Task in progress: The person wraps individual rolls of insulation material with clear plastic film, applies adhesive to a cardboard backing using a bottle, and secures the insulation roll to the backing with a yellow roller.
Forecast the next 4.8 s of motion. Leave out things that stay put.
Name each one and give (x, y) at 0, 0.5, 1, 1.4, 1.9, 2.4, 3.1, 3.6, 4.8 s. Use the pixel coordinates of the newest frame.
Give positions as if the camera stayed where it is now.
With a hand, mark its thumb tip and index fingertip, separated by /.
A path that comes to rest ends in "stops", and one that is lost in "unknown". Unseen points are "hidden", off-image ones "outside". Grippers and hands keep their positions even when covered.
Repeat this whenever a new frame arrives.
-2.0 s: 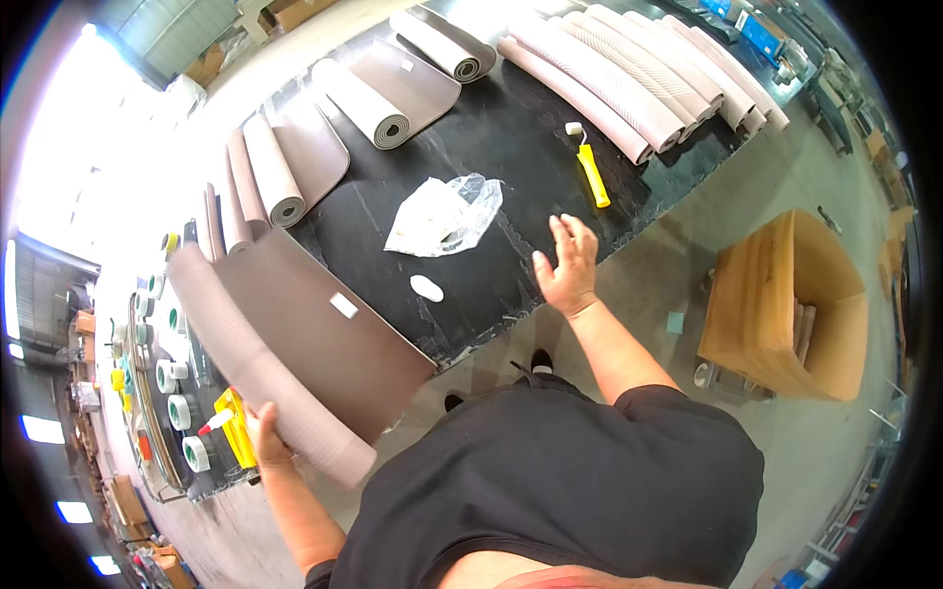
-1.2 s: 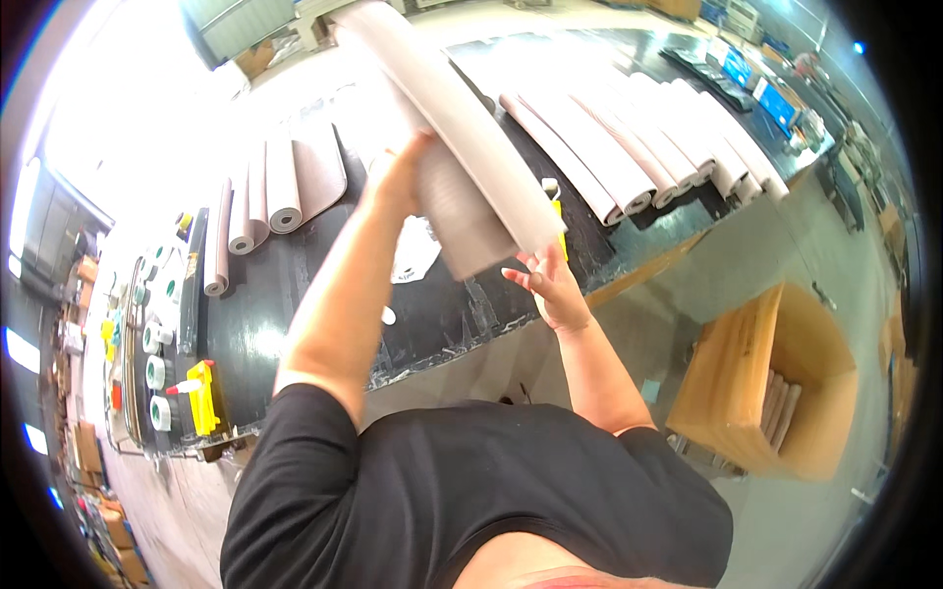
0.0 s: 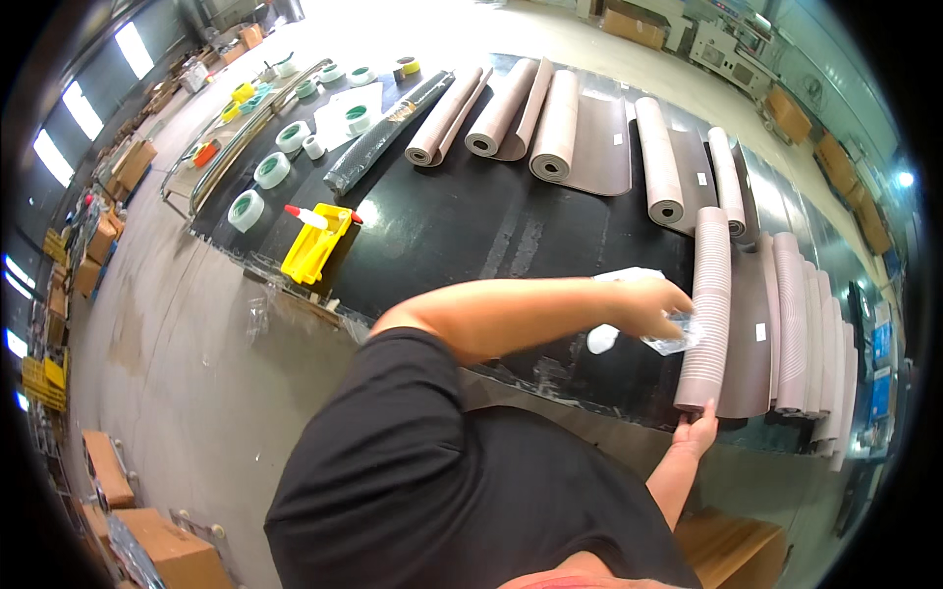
thin pink and brown rolled mat: (446, 115) (455, 109) (447, 151) (445, 186) (453, 239) (439, 253) (435, 288) (430, 289) (432, 280)
small roll of clear plastic film: (314, 146) (314, 146) (314, 146) (314, 146) (314, 146) (314, 146) (314, 146) (332, 132) (470, 225)
yellow tray with roller and glue bottle: (315, 243) (315, 243) (315, 243) (315, 243) (323, 236) (297, 230) (293, 216) stops
left hand: (672, 341)/(685, 314) (444, 150)/(436, 142) (467, 216)/(424, 195) (468, 296)/(432, 252) (343, 279)/(297, 239) (308, 270)/(273, 232) (320, 154)/(321, 153) (337, 131)/(333, 120) (469, 221)/(492, 231)
right hand: (714, 401)/(710, 399) (636, 391)/(673, 390) (455, 244)/(464, 217) (436, 226)/(478, 191) (463, 290)/(489, 247) (465, 316)/(479, 269) (478, 281)/(487, 297) (470, 277)/(476, 276) (456, 275)/(461, 276)

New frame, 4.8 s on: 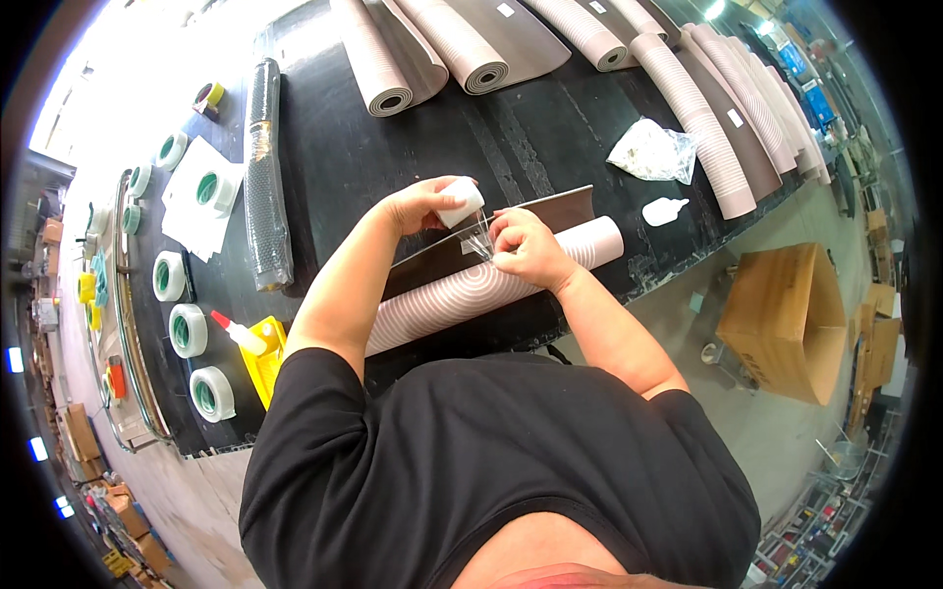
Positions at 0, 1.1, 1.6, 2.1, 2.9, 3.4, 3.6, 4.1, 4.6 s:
thin pink and brown rolled mat: (479, 286) (481, 292) (473, 290) (477, 296) (462, 251) (457, 274) (459, 265) (458, 221) (474, 219)
small roll of clear plastic film: (460, 200) (479, 230) (461, 200) (458, 193) (458, 193) (467, 209) hidden hidden hidden
left hand: (462, 197)/(475, 185) (468, 201)/(468, 200) (464, 195)/(441, 171) (481, 261)/(481, 251) (451, 288)/(446, 233) (495, 227)/(467, 204) (469, 209)/(455, 186) (468, 263)/(453, 207) (477, 262)/(466, 211)
right hand: (498, 260)/(502, 257) (494, 274)/(499, 271) (472, 286)/(484, 269) (486, 305)/(483, 270) (482, 243)/(488, 221) (499, 292)/(496, 261) (496, 296)/(499, 251) (487, 260)/(481, 194) (496, 263)/(497, 196)

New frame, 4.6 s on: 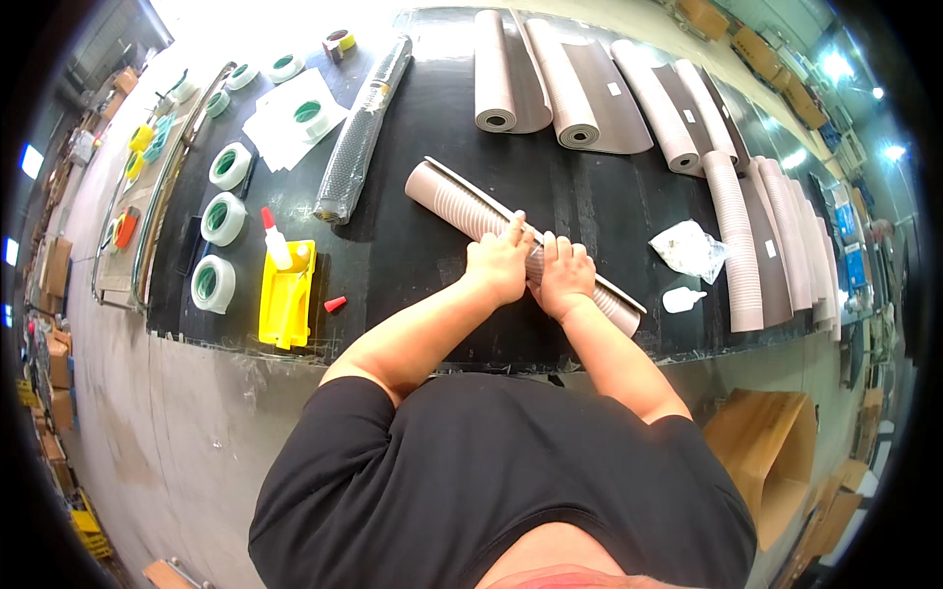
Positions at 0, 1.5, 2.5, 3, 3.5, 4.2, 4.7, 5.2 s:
thin pink and brown rolled mat: (526, 246) (557, 243) (561, 221) (463, 123) (419, 99) stops
pink and brown rolled mat: (502, 72) (502, 72) (502, 72) (502, 72) (501, 64) (519, 222) (514, 318) (511, 304)
small roll of clear plastic film: hidden (502, 304) (469, 333) (446, 290) (440, 286) (419, 259) (487, 256) (532, 254)
left hand: (516, 278)/(526, 233) (523, 282)/(514, 271) (500, 317)/(493, 314) (450, 312)/(459, 272) (447, 308)/(451, 273) (432, 276)/(435, 237) (497, 246)/(499, 223) (512, 269)/(529, 212)
right hand: (529, 289)/(554, 234) (580, 267)/(615, 232) (561, 236)/(590, 211) (442, 106)/(489, 92) (487, 112)/(526, 83) (559, 313)/(575, 253) (556, 332)/(564, 286) (531, 268)/(547, 236)

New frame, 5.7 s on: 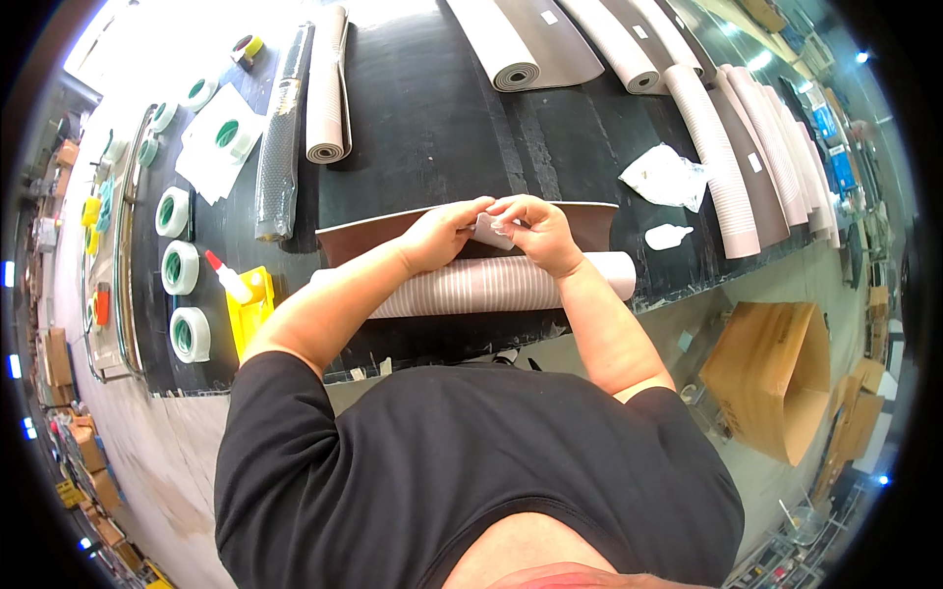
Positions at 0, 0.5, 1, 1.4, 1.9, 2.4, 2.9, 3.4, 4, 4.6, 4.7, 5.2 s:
pink and brown rolled mat: (474, 278) (474, 278) (477, 280) (476, 291) (478, 269) (470, 251) (483, 255) (474, 227) (470, 213) (482, 211) (488, 196) (498, 207)
small roll of clear plastic film: (494, 231) (499, 214) (471, 174) (467, 172) (467, 172) (467, 172) (473, 174) (482, 153) (492, 228) (478, 241) (476, 243) (464, 248)
left hand: (470, 229)/(494, 198) (476, 206)/(494, 196) (453, 170)/(460, 161) (479, 252)/(484, 246) (471, 243)/(477, 245) (454, 292)/(460, 226) (474, 197)/(480, 154) (481, 177)/(483, 136) (498, 238)/(481, 204) (472, 255)/(475, 203) (471, 252)/(470, 206) (462, 256)/(459, 200)
right hand: (500, 231)/(501, 227) (512, 233)/(518, 231) (478, 264)/(476, 261) (482, 312)/(469, 267) (475, 258)/(482, 244) (507, 293)/(505, 243) (515, 275)/(501, 248) (495, 262)/(507, 200) (522, 235)/(510, 181) (514, 268)/(520, 201) (521, 253)/(529, 185) (514, 259)/(529, 194)

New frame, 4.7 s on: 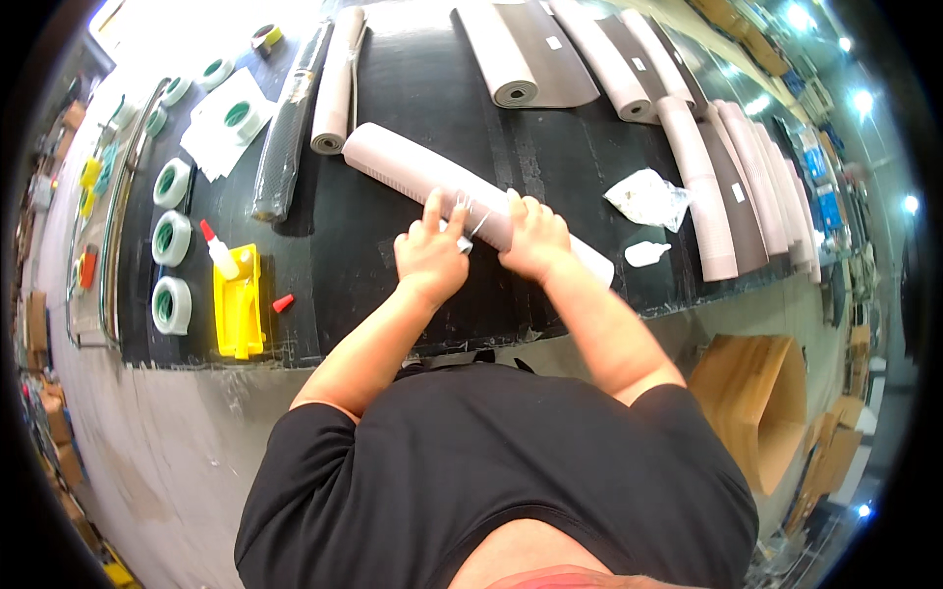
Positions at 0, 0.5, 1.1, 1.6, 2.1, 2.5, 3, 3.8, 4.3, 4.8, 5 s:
pink and brown rolled mat: (477, 199) (486, 211) (483, 245) (499, 222) (480, 195) (486, 200) (476, 170) (380, 44) stops
thick pink and brown rolled mat: (514, 53) (514, 53) (514, 53) (514, 53) (514, 53) (514, 53) (514, 53) (514, 53) (498, 59) (489, 183) (466, 225)
small roll of clear plastic film: (461, 243) (450, 246) (423, 294) (452, 278) (472, 265) (445, 295) (372, 287) (322, 152) (356, 205) (386, 247) (363, 249)
left hand: (456, 252)/(460, 208) (447, 255)/(449, 200) (445, 294)/(428, 229) (479, 253)/(469, 246) (491, 245)/(489, 252) (472, 276)/(466, 277) (385, 263)/(384, 269) (315, 135)/(317, 149) (354, 183)/(360, 191) (392, 214)/(393, 219) (363, 212)/(361, 224)
right hand: (504, 258)/(517, 195) (497, 263)/(516, 204) (503, 301)/(528, 242) (514, 284)/(555, 214) (487, 215)/(521, 188) (488, 215)/(530, 186) (469, 180)/(495, 123) (407, 49)/(429, 37) (489, 101)/(524, 95) (536, 264)/(561, 215) (539, 296)/(545, 239)

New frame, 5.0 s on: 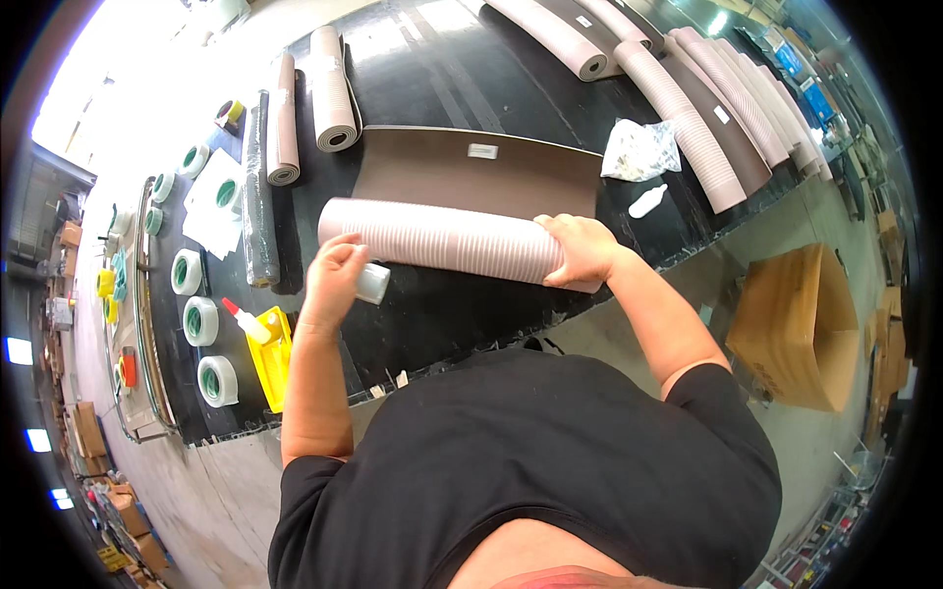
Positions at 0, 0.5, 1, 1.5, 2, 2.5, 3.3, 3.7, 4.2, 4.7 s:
thick pink and brown rolled mat: (464, 231) (462, 281) (453, 244) (453, 244) (447, 246) (452, 247) (453, 231) (443, 207) (442, 223) (441, 226)
small roll of clear plastic film: (371, 283) (374, 274) (439, 195) (449, 180) (441, 169) (436, 159) (435, 162) (435, 162) (452, 181) (419, 263)
left hand: (364, 249)/(366, 260) (344, 254)/(359, 256) (433, 182)/(440, 187) (439, 190)/(460, 174) (434, 172)/(436, 161) (425, 170)/(418, 151) (446, 209)/(448, 207) (423, 245)/(425, 186) (471, 198)/(444, 171) (412, 268)/(416, 224)
right hand: (552, 278)/(543, 223) (503, 325)/(497, 273) (460, 207)/(465, 165) (467, 218)/(466, 213) (457, 219)/(460, 217) (456, 223)/(459, 221) (448, 208)/(451, 197) (468, 219)/(458, 170) (467, 253)/(468, 201) (459, 267)/(478, 213)

